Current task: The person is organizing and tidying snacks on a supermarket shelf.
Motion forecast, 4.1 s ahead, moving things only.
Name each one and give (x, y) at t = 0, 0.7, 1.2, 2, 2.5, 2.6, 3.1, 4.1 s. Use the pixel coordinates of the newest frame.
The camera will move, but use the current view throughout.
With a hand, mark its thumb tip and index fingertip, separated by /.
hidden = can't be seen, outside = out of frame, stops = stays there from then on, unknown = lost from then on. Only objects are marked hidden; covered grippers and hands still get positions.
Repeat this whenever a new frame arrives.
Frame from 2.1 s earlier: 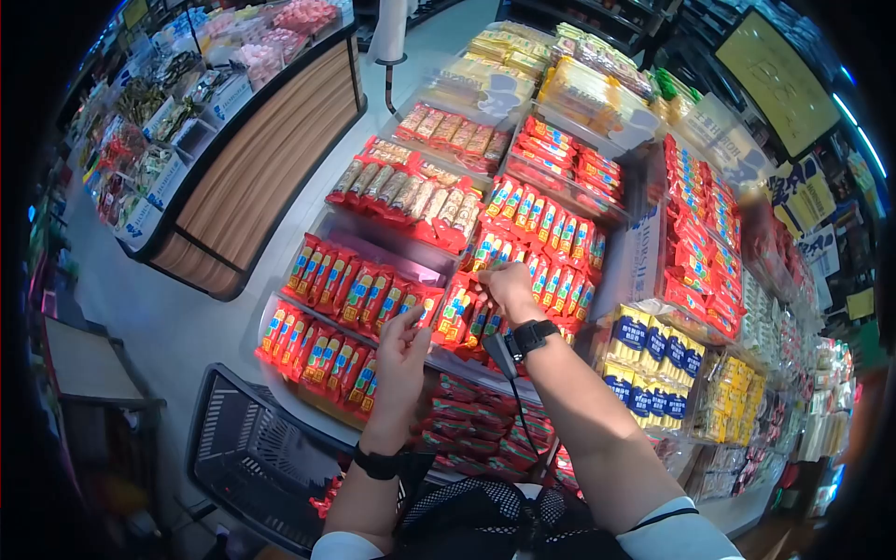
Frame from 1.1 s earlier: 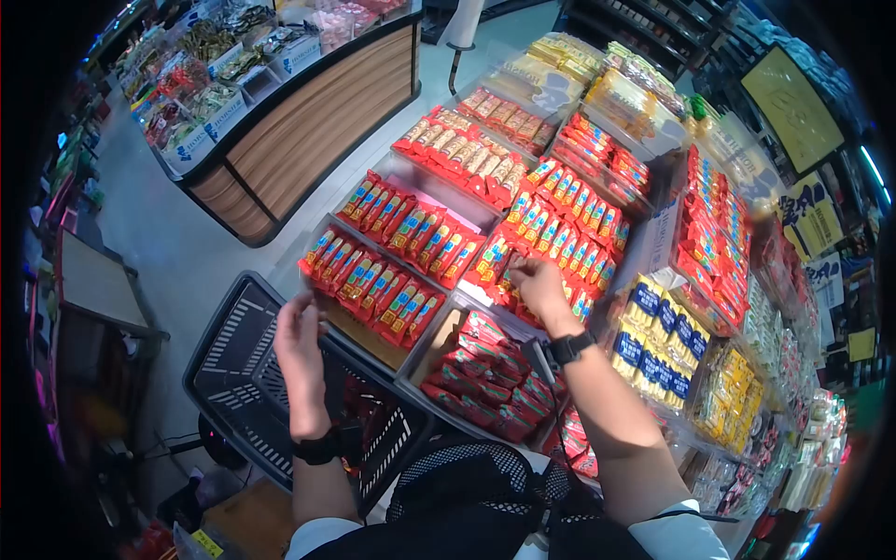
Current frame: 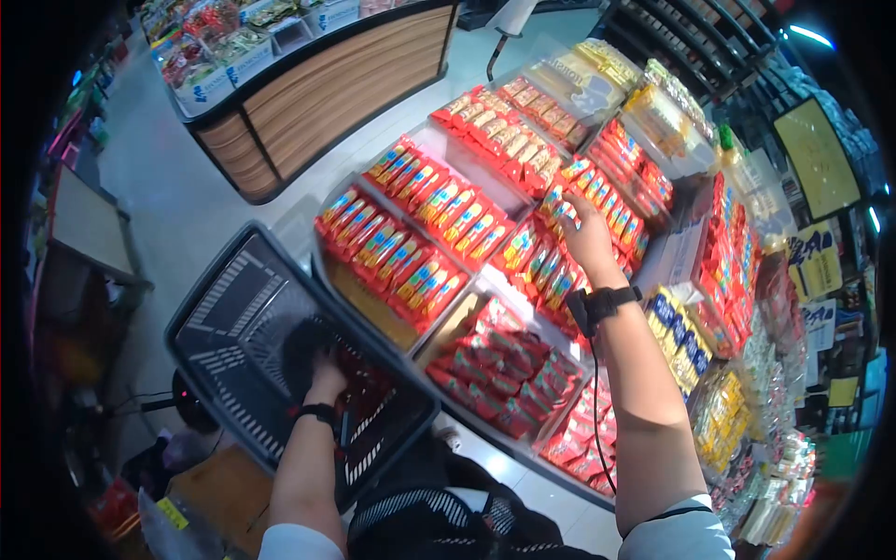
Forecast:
red snack bar packet: hidden hidden hidden (449, 415) (504, 403) (502, 394) (557, 224) (553, 220)
red snack bar packets: hidden hidden (344, 400) (440, 408) (523, 398) (511, 400) (433, 368) (471, 330)
left hand: (349, 374)/(333, 346) (363, 387)/(351, 375) (368, 402)/(368, 396) (445, 433)/(442, 403) (530, 419)/(522, 393) (517, 417)/(510, 392) (438, 379)/(441, 364) (478, 346)/(487, 334)
right hand: (562, 211)/(566, 190) (580, 182)/(565, 172) (568, 178)/(562, 160) (521, 436)/(510, 405) (549, 435)/(556, 416) (542, 420)/(546, 405) (560, 224)/(561, 239) (539, 324)/(542, 285)

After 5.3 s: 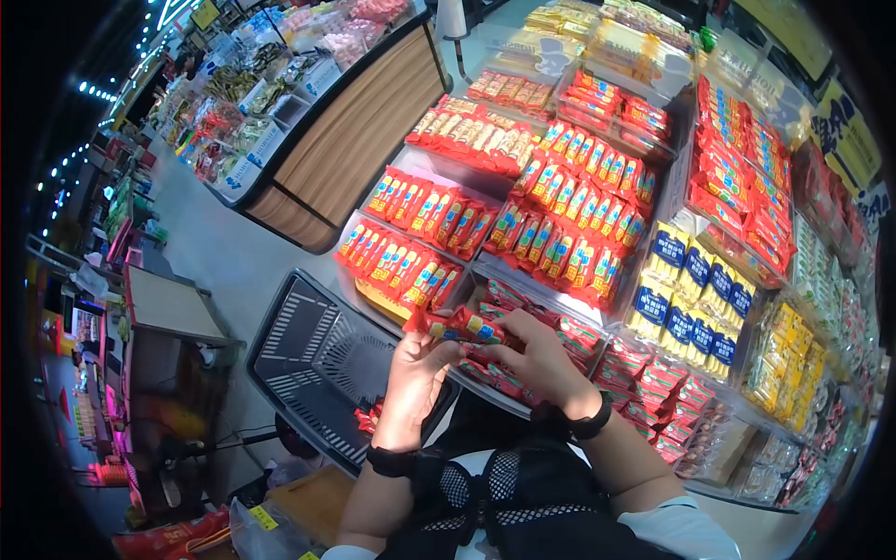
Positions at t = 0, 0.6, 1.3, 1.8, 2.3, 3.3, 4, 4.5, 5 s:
red snack bar packet: (479, 329) (565, 186) (566, 191) (566, 191) (566, 191) (566, 191) hidden hidden hidden
red snack bar packets: (438, 329) (419, 332) (447, 331) (475, 320) (579, 196) stops
left hand: (448, 332)/(451, 316) (414, 324)/(417, 313) (436, 322)/(439, 310) (472, 331)/(465, 315) (519, 220)/(512, 194) (543, 194)/(545, 176) (383, 247)/(373, 234) (420, 383)/(401, 373) (424, 380)/(421, 378)
right hand: (491, 345)/(494, 321) (550, 189)/(571, 190) (541, 209)/(547, 199) (486, 339)/(489, 315) (567, 203)/(582, 201) (557, 196)/(572, 191) (544, 217)/(552, 208) (489, 376)/(482, 364) (499, 376)/(498, 366)

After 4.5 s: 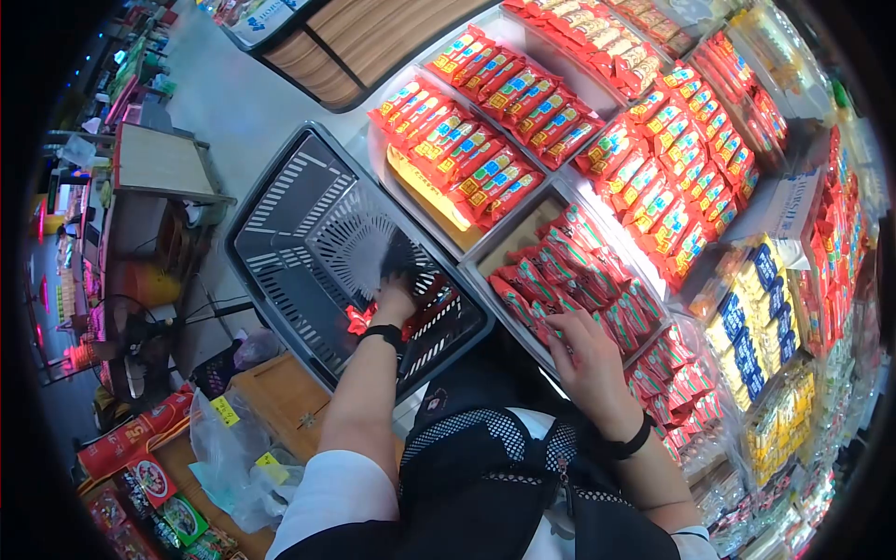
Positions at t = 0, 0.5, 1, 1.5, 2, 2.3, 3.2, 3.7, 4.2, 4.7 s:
red snack bar packet: hidden hidden (406, 310) (574, 318) (587, 312) (580, 283) (696, 159) stops
pair of red snack bar packets: hidden (430, 298) (336, 267) (513, 277) (556, 289) (531, 266) (452, 228) (526, 242) (604, 264) (577, 271)
left hand: (431, 292)/(410, 273) (440, 292)/(434, 286) (345, 260)/(358, 244) (491, 270)/(519, 235) (549, 283)/(574, 254) (510, 248)/(536, 218) (446, 221)/(470, 207) (534, 236)/(543, 212) (589, 291)/(593, 248) (580, 284)/(574, 247)
right hand: (554, 336)/(551, 319) (571, 344)/(575, 332) (530, 364)/(535, 332) (602, 354)/(597, 326) (605, 338)/(601, 313) (606, 294)/(625, 271) (687, 156)/(703, 166) (647, 183)/(659, 178) (608, 297)/(612, 267) (588, 304)/(594, 281)

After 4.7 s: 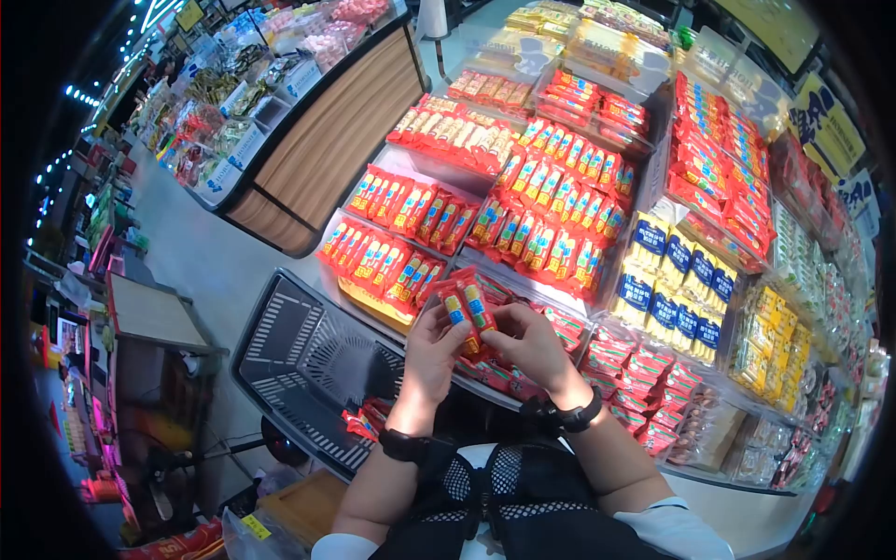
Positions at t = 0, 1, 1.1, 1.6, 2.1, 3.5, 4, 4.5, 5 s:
pair of red snack bar packets: (468, 312) (598, 203) (600, 203) (590, 199) (592, 200) (576, 193) (589, 208) stops
left hand: (467, 318)/(461, 297) (444, 303)/(439, 288) (425, 301)/(422, 289) (412, 300)/(408, 289) (424, 300)/(420, 289) (417, 311)/(416, 300) (521, 222)/(517, 210) (536, 202)/(531, 197) (558, 204)/(558, 189)
right hand: (484, 331)/(487, 316) (575, 204)/(581, 210) (576, 204)/(582, 208) (564, 199)/(575, 203) (572, 201)/(598, 202) (542, 207)/(553, 184) (519, 274)/(524, 262) (568, 354)/(572, 344) (570, 355)/(573, 347)

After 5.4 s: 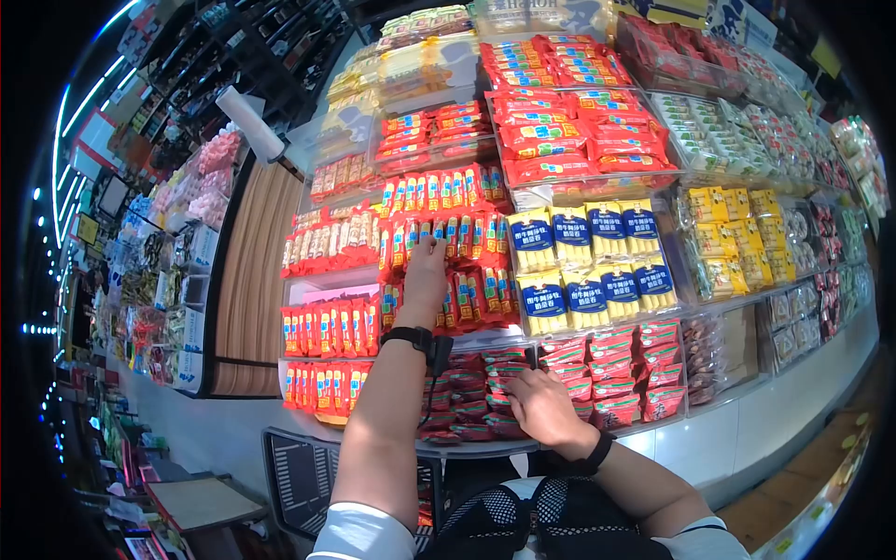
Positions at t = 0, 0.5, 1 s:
left hand: (444, 262)/(444, 240) (416, 272)/(414, 249) (366, 487)/(347, 485)
right hand: (514, 396)/(513, 387) (512, 398)/(508, 388) (460, 442)/(456, 435)

